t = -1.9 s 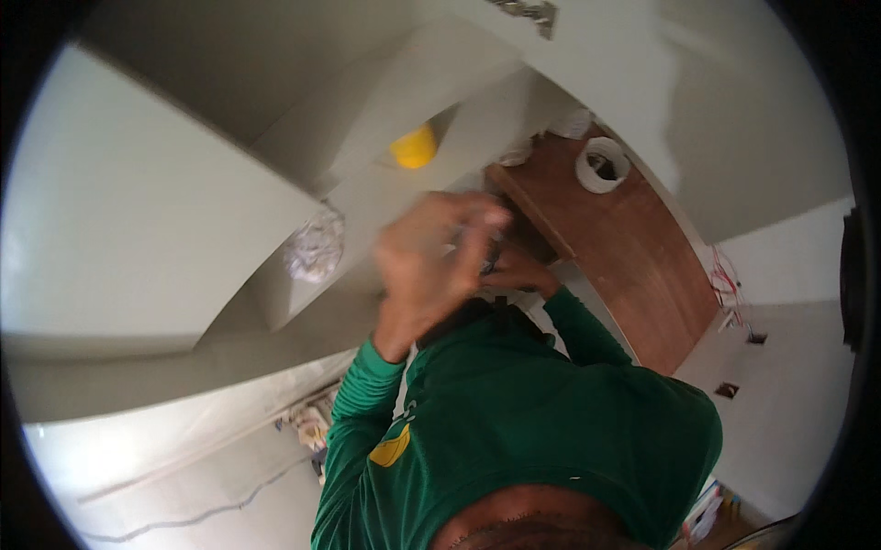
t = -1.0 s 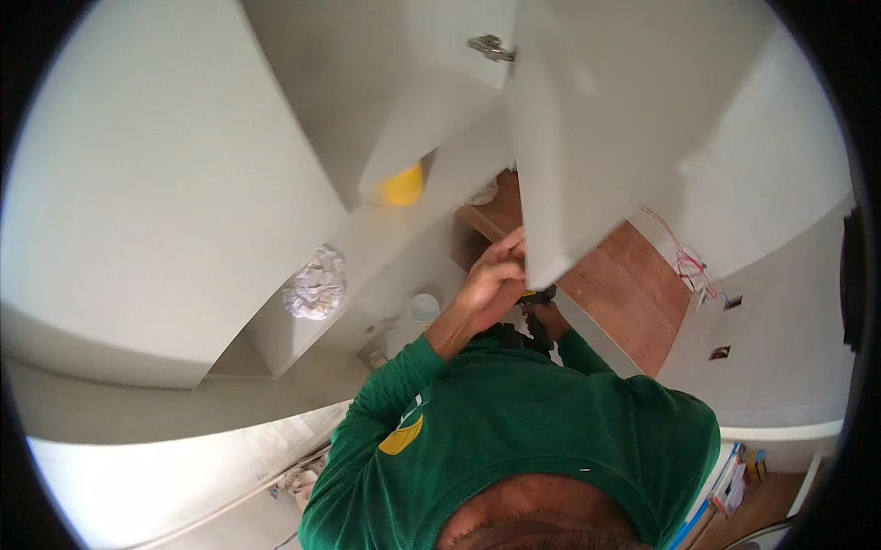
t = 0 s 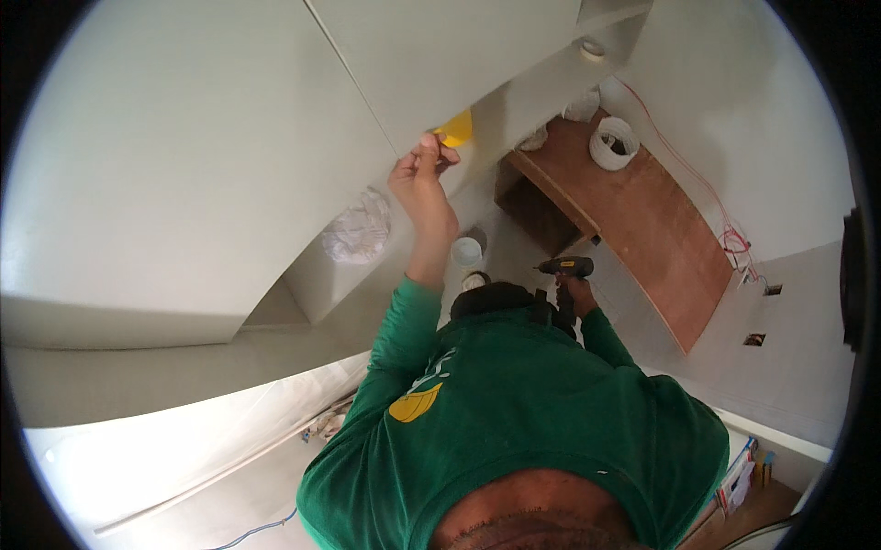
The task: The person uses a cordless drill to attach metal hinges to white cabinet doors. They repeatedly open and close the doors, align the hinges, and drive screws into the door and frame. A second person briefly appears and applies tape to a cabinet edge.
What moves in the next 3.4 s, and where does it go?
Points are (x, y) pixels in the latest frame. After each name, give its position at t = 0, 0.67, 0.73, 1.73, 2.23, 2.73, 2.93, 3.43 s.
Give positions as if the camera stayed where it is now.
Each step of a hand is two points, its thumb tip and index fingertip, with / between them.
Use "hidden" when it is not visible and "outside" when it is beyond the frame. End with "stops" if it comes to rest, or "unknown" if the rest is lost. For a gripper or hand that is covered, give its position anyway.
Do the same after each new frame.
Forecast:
black and yellow cordless drill: (567, 268) (567, 344) (566, 349) (580, 449) (587, 455) (601, 464) (606, 462) (682, 422)
white hinged cabinet door: (434, 55) (431, 33) (431, 33) (431, 33) (431, 33) (431, 33) hidden hidden
left hand: (427, 137)/(443, 141) (378, 152)/(391, 163) (360, 151)/(374, 164) (371, 152)/(371, 149) (581, 333)/(581, 328) (635, 344)/(633, 339) (606, 354)/(608, 343) (671, 338)/(668, 333)
right hand: (557, 275)/(559, 282) (558, 348)/(557, 355) (554, 354)/(552, 361) (571, 442)/(563, 448) (581, 449)/(576, 452) (599, 458)/(592, 460) (605, 453)/(598, 457) (678, 421)/(674, 423)

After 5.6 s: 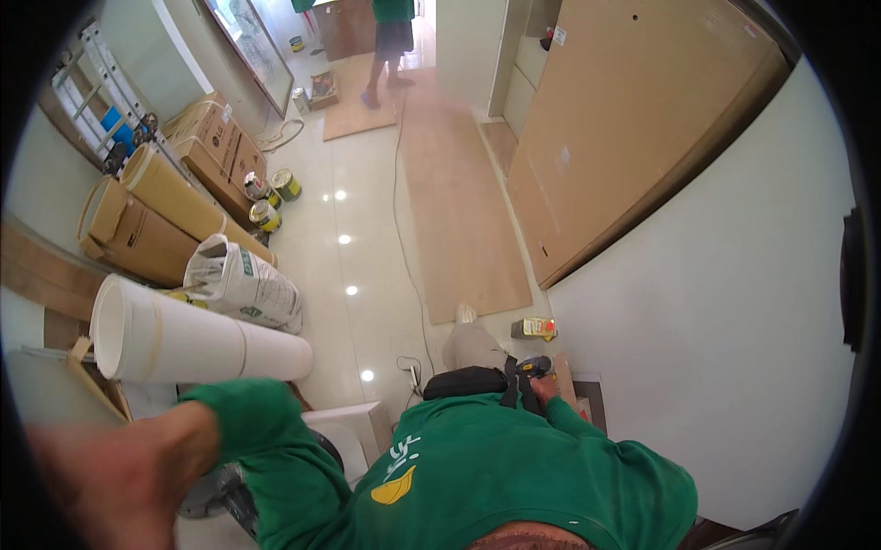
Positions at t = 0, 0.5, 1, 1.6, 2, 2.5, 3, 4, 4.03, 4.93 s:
black and yellow cordless drill: (534, 367) (514, 281) (477, 166) (427, 153) (414, 124) (413, 75) (393, 85) (373, 89) (371, 89) (366, 97)
left hand: outside/(115, 533) (372, 269)/(367, 267) (351, 237)/(352, 237) (305, 145)/(307, 143) (312, 123)/(314, 122) (336, 81)/(340, 81) (354, 67)/(358, 68) (358, 69)/(360, 71) stops
right hand: (524, 376)/(532, 380) (502, 285)/(511, 295) (469, 173)/(473, 178) (414, 155)/(423, 168) (401, 126)/(410, 136) (403, 77)/(405, 81) (383, 86)/(383, 90) (361, 87)/(359, 96) (362, 87)/(359, 96) (357, 92)/(354, 106)

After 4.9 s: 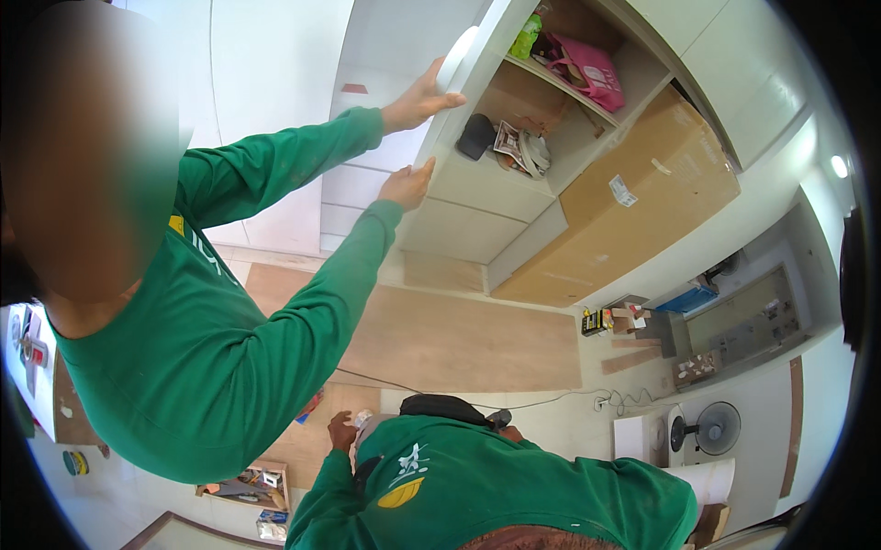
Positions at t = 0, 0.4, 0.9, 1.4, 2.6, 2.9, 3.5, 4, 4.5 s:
left hand: (356, 421)/(355, 422) (401, 392)/(402, 384) (380, 397)/(379, 393) (350, 421)/(348, 429) (362, 401)/(363, 401) (381, 368)/(380, 364) (452, 267)/(453, 246) (401, 346)/(401, 336) (392, 351)/(392, 340)
right hand: (487, 432)/(497, 436) (490, 428)/(499, 430) (480, 413)/(487, 419) (467, 409)/(475, 417) (476, 417)/(487, 423) (483, 419)/(490, 423) (476, 414)/(483, 422) (471, 409)/(478, 421) (479, 415)/(485, 430)

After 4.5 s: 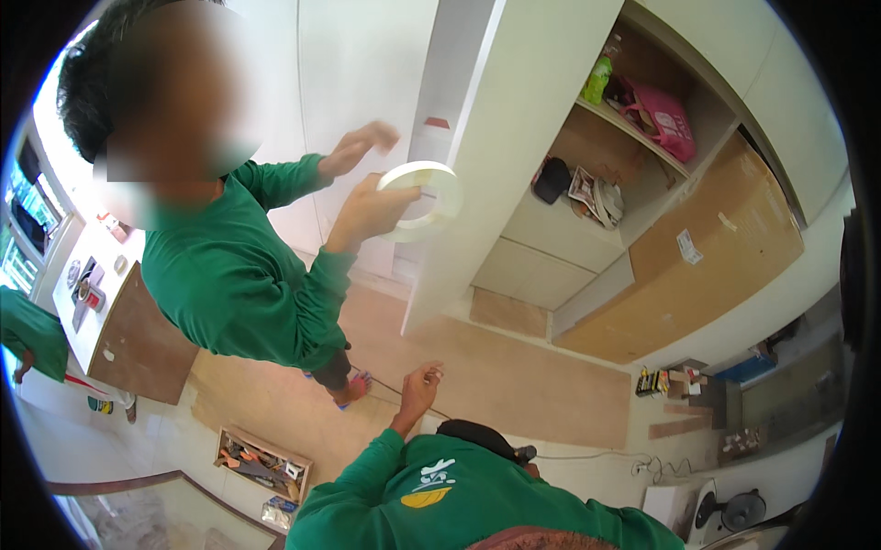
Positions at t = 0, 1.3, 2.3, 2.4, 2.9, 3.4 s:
left hand: (438, 375)/(441, 364) (427, 387)/(430, 376) (431, 388)/(434, 377) (430, 388)/(433, 377) (431, 390)/(433, 379) (403, 432)/(398, 424)
right hand: (514, 456)/(517, 472) (519, 466)/(523, 473) (511, 468)/(517, 477) (510, 468)/(517, 475) (509, 467)/(517, 474) (504, 470)/(512, 475)

